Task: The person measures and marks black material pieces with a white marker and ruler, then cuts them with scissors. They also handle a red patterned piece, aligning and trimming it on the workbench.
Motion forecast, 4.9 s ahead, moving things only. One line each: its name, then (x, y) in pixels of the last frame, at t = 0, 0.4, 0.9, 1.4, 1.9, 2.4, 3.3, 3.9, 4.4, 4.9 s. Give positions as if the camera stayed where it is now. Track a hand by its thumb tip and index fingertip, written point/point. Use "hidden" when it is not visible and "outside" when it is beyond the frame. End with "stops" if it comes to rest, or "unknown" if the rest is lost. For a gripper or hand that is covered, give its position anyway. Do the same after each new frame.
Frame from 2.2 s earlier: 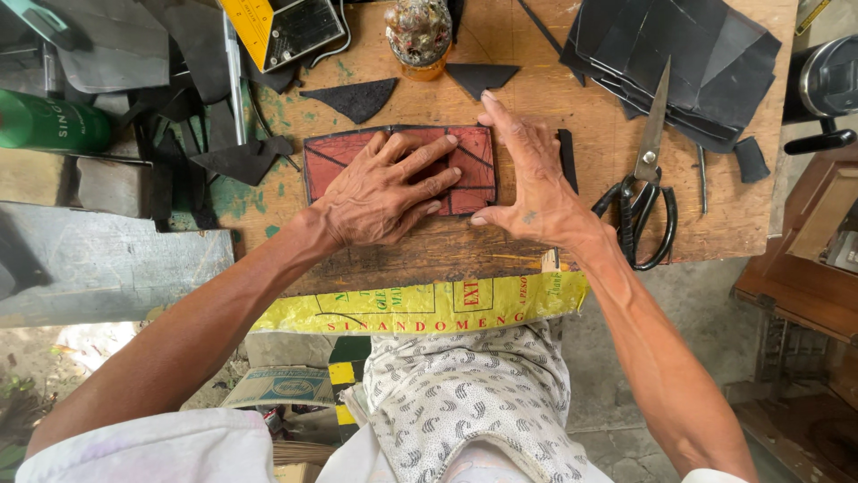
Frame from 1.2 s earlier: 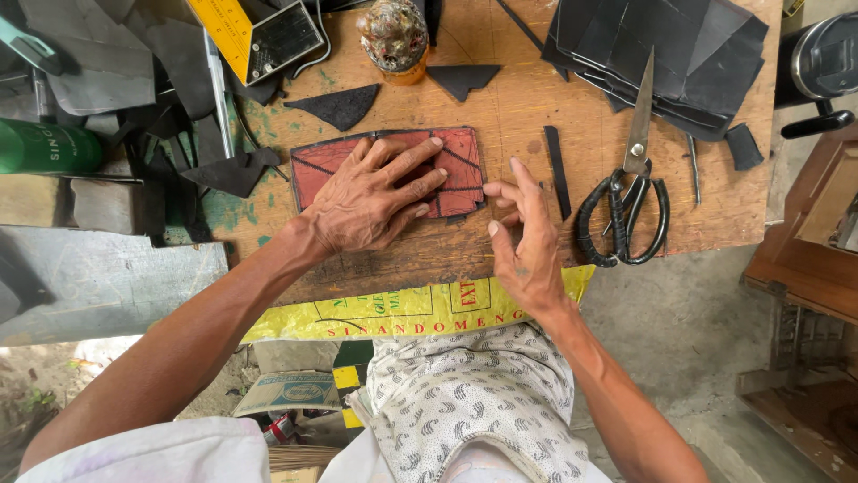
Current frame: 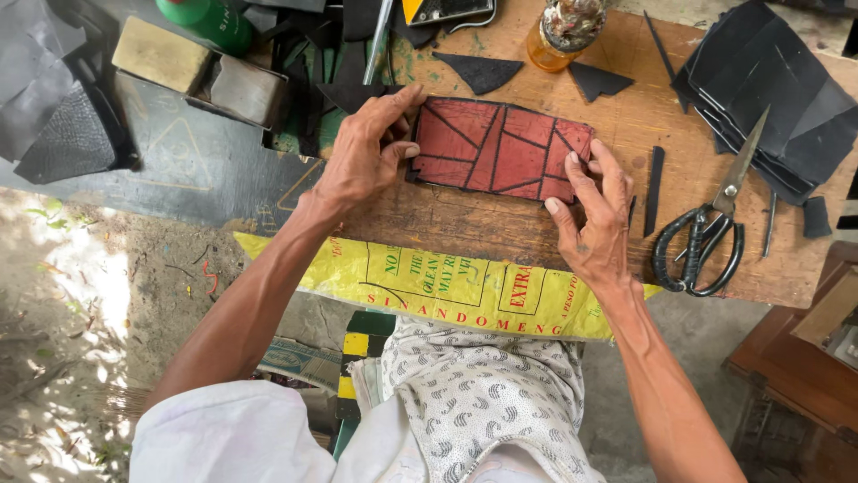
left hand: (411, 147)/(419, 82) (414, 146)/(403, 62) (408, 150)/(417, 83) (500, 188)/(552, 156) (502, 184)/(544, 160) (501, 187)/(547, 161) (491, 192)/(540, 162) (498, 190)/(544, 162) (518, 184)/(554, 158) (523, 180)/(555, 156)
right hand: (550, 201)/(571, 160) (548, 203)/(571, 161) (549, 204)/(567, 162) (581, 197)/(610, 148) (590, 213)/(621, 159) (594, 182)/(625, 111) (584, 210)/(613, 152) (590, 196)/(631, 129) (528, 217)/(609, 132) (543, 213)/(611, 100)

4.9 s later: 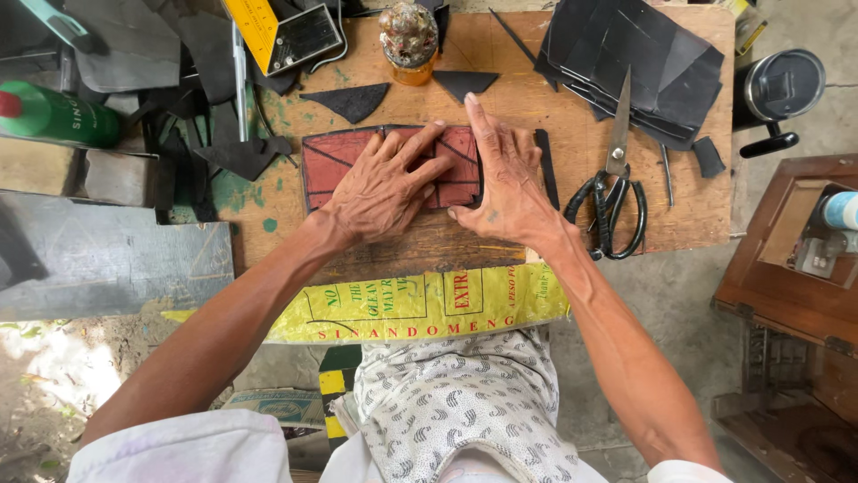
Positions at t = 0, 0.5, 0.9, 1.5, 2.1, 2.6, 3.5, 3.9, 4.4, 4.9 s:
narrow black leather strip: (547, 168) (561, 172) (570, 170) (477, 189) (485, 169) (477, 174) hidden hidden hidden hidden
left hand: (426, 190)/(447, 161) (423, 181)/(464, 126) (433, 163)/(481, 144) (424, 173)/(454, 149) (418, 176)/(454, 147) (425, 182)/(457, 150) (428, 187)/(459, 151) (428, 187)/(461, 148) (417, 204)/(450, 163) (410, 202)/(448, 169)
right hand: (456, 216)/(475, 99) (567, 140)/(574, 117) (584, 138)/(593, 124) (510, 208)/(508, 201) (490, 199)/(489, 183) (488, 204)/(477, 176) (460, 221)/(464, 169) (463, 217)/(467, 171) (519, 166)/(513, 146) (483, 136)/(465, 121)

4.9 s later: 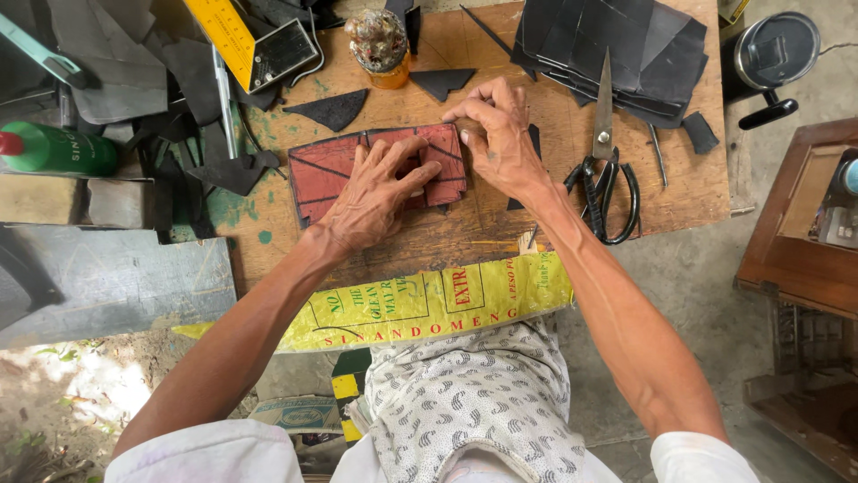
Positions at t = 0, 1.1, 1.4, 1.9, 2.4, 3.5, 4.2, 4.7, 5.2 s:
red patterned template: (377, 170) (379, 171) (378, 168) (287, 216) (196, 249) (195, 261) stops
black rectangular leather panel: hidden hidden hidden (381, 165) (381, 165) (382, 182) (436, 209) (428, 199) (420, 184)
yellow try square ruler: (227, 35) (227, 35) (227, 35) (227, 35) (227, 35) (227, 35) (215, 21) (194, 53) (389, 245)
narrow black leather strip: hidden hidden hidden hidden (474, 159) (507, 143) stops
left hand: (401, 204)/(435, 168) (427, 199)/(432, 153) (426, 195)/(439, 146) (243, 171)/(258, 172) (190, 214)/(197, 206) (314, 234)/(258, 182) (285, 20)/outside (234, 81)/(179, 55) (388, 288)/(391, 280)
right hand: (467, 132)/(446, 118) (446, 221)/(476, 122) (444, 218)/(479, 120) (453, 185)/(464, 118) (481, 138)/(489, 116) (430, 206)/(440, 191) (408, 188)/(392, 155) (419, 254)/(384, 185) (383, 212)/(379, 175)

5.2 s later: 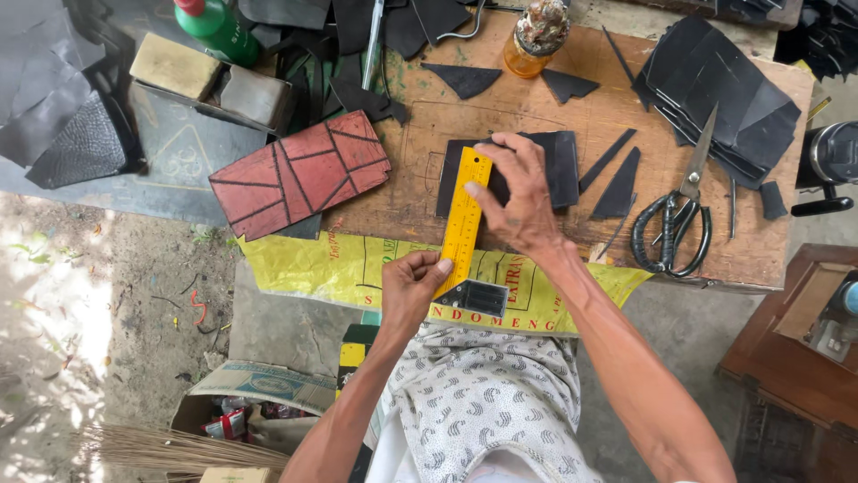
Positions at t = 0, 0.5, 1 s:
right hand: (479, 185)/(485, 151) (455, 195)/(458, 151) (459, 199)/(460, 150)

